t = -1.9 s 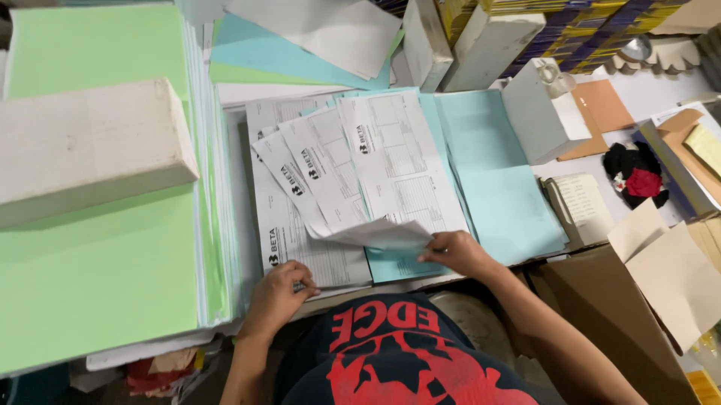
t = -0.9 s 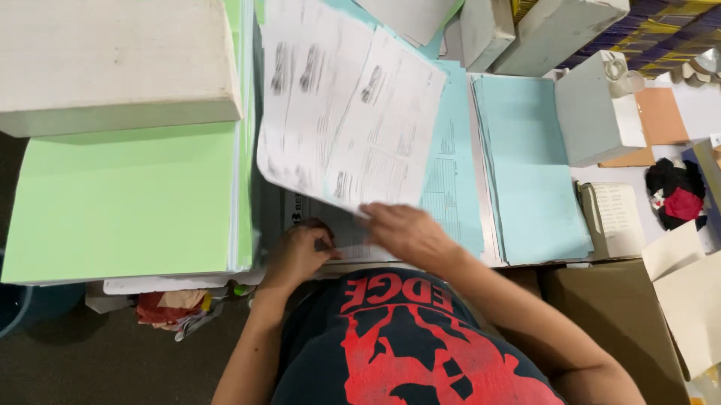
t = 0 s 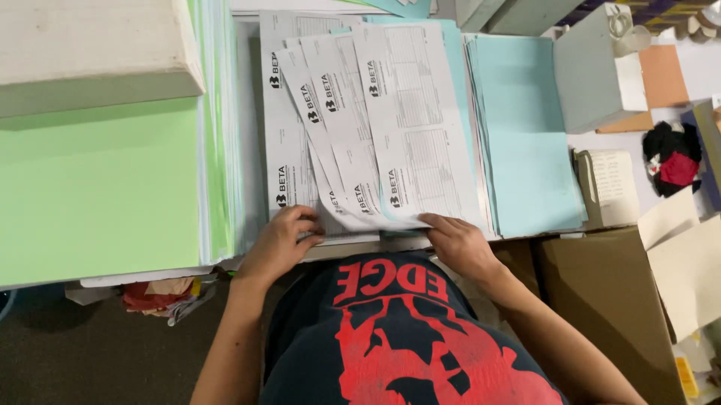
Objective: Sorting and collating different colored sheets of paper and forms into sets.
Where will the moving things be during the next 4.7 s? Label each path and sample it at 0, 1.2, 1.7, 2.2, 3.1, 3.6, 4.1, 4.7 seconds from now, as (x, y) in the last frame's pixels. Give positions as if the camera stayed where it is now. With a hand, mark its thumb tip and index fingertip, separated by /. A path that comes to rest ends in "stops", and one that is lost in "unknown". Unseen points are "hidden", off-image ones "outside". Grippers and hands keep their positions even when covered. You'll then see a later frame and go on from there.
set of white and blue forms: (389, 129) (471, 66) (332, 109) (389, 143) (474, 168) (488, 61) (440, 112) (412, 151)
left hand: (318, 240)/(317, 232) (325, 245)/(308, 238) (331, 223)/(309, 192) (319, 216)/(310, 195) (334, 144)/(288, 108) (296, 131)/(290, 121) (297, 163)/(278, 144) (290, 177)/(272, 162)
right hand: (434, 239)/(433, 237) (529, 121)/(514, 98) (389, 204)/(364, 193) (433, 253)/(440, 251) (564, 140)/(550, 63) (603, 162)/(616, 156) (510, 191)/(534, 178) (492, 207)/(514, 191)

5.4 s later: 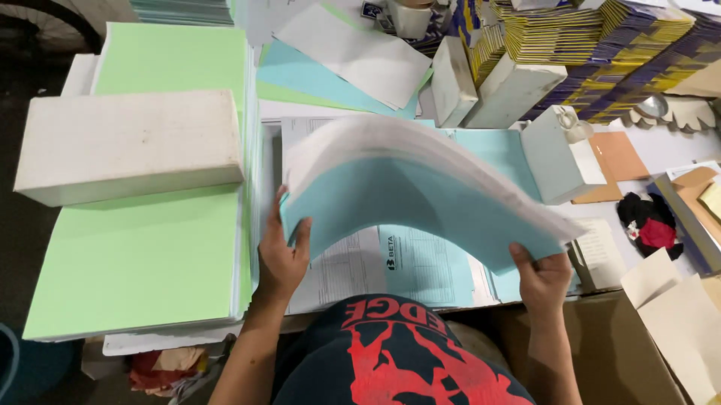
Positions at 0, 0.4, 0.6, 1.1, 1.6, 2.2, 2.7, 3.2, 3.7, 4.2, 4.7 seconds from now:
set of white and blue forms: (411, 186) (404, 210) (398, 210) (427, 223) (526, 99) (481, 122) (503, 114) (513, 202) (509, 190) stops
left hand: (306, 217)/(281, 187) (321, 223)/(311, 197) (316, 222)/(295, 193) (369, 226)/(382, 211) (411, 182)/(404, 154) (374, 204)/(369, 189) (405, 209)/(398, 189) (385, 261)/(386, 229) (367, 256)/(371, 235) (323, 260)/(325, 249) (323, 267)/(320, 256)
right hand: (513, 244)/(530, 222) (489, 245)/(517, 212) (478, 246)/(489, 215) (436, 215)/(446, 176) (558, 150)/(552, 147) (462, 204)/(467, 197) (488, 198)/(496, 188) (540, 208)/(547, 196) (501, 198)/(509, 181) (353, 297)/(343, 270) (351, 264)/(350, 258)

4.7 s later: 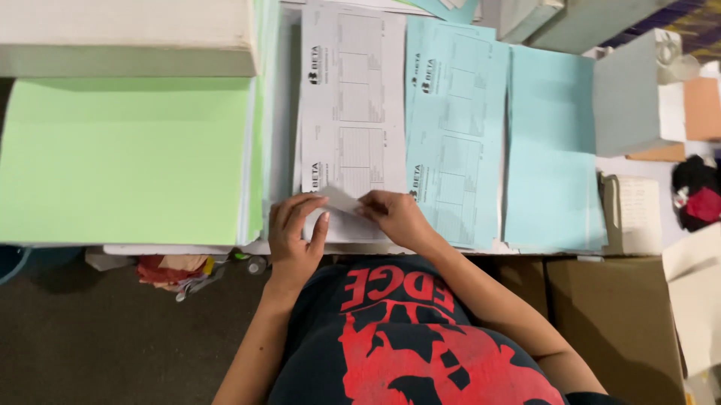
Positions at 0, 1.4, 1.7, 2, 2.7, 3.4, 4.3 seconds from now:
set of white and blue forms: (354, 118) (452, 145) (451, 146) (450, 152) (352, 130) (409, 146) (454, 144)
left hand: (327, 215)/(325, 202) (336, 239)/(331, 234) (334, 237)/(330, 233) (334, 238)/(328, 231) (330, 236)/(313, 198) (332, 245)/(331, 241) (325, 236)/(321, 233)
right hand: (359, 214)/(359, 206) (455, 245)/(466, 238) (458, 244)/(468, 241) (481, 227)/(489, 211) (363, 230)/(360, 225) (443, 263)/(443, 247) (479, 225)/(488, 227)

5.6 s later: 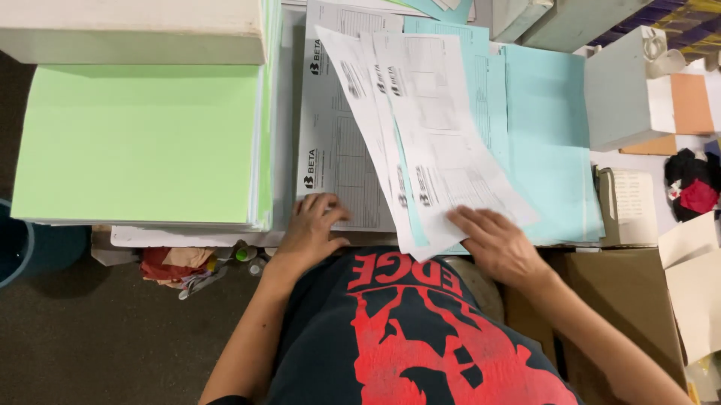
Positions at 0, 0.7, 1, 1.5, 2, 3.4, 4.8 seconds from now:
set of white and blue forms: (428, 141) (458, 134) (483, 106) (385, 125) (432, 129) (400, 104) (445, 123)
left hand: (345, 242)/(344, 213) (342, 229)/(337, 224) (346, 224)/(339, 219) (348, 217)/(347, 201) (346, 243)/(347, 221) (346, 230)/(340, 226) (346, 226)/(340, 226)
right hand: (467, 245)/(468, 238) (466, 207)/(471, 178) (486, 145)/(471, 120) (378, 219)/(377, 214) (452, 237)/(457, 227) (386, 219)/(385, 208) (483, 221)/(481, 207)

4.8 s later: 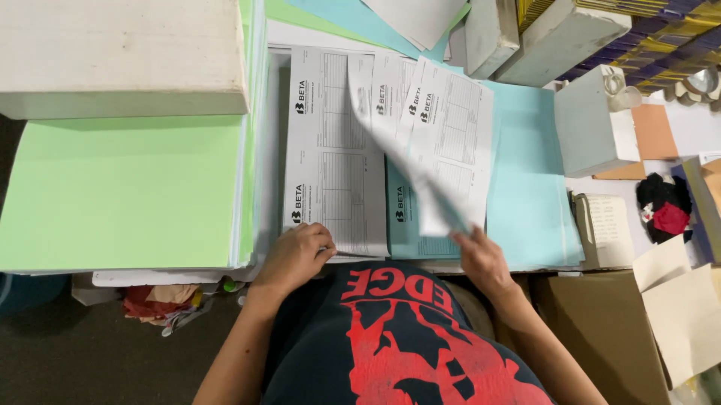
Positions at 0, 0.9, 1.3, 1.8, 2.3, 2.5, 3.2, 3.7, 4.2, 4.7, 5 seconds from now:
set of white and blue forms: (428, 146) (426, 160) (432, 160) (429, 155) (427, 149) (472, 125) (357, 154) (388, 157) (428, 150) stops
left hand: (333, 251)/(327, 251) (331, 254)/(327, 252) (332, 253)/(330, 252) (333, 249)/(328, 251) (332, 246)/(329, 246) (332, 251)/(328, 250) (334, 247)/(318, 214) (337, 257)/(301, 192) (338, 250)/(340, 226) (328, 239)/(326, 230) (317, 240)/(316, 233)
right hand: (469, 241)/(466, 227) (460, 256)/(458, 256) (435, 267)/(434, 263) (440, 252)/(441, 251) (458, 230)/(461, 224) (512, 178)/(511, 152) (364, 236)/(361, 230) (440, 246)/(432, 243) (453, 245)/(444, 240) (444, 251)/(441, 246) (465, 241)/(464, 233)

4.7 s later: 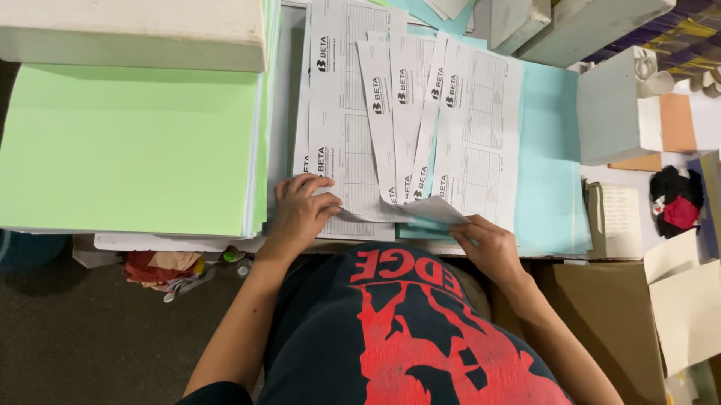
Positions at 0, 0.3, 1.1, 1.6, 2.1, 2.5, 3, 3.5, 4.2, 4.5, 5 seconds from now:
set of white and blue forms: (445, 129) (450, 130) (521, 90) (374, 112) (406, 140) (420, 145) (431, 121) (503, 138) (462, 129) (449, 149) (446, 163)
left hand: (339, 213)/(338, 204) (328, 214)/(327, 207) (328, 215)/(328, 208) (349, 200)/(345, 183) (351, 215)/(350, 186) (354, 215)/(355, 195) (353, 195)/(340, 155) (335, 145)/(311, 115) (330, 159)/(316, 143) (327, 161)/(317, 149) (313, 168)/(300, 152)
right hand: (456, 234)/(453, 228) (477, 225)/(477, 217) (562, 137)/(557, 121) (402, 209)/(398, 196) (451, 244)/(452, 238) (448, 252)/(450, 253) (483, 214)/(469, 199) (691, 196)/(715, 186) (526, 214)/(549, 206) (507, 223)/(527, 222) (518, 231)/(532, 227)

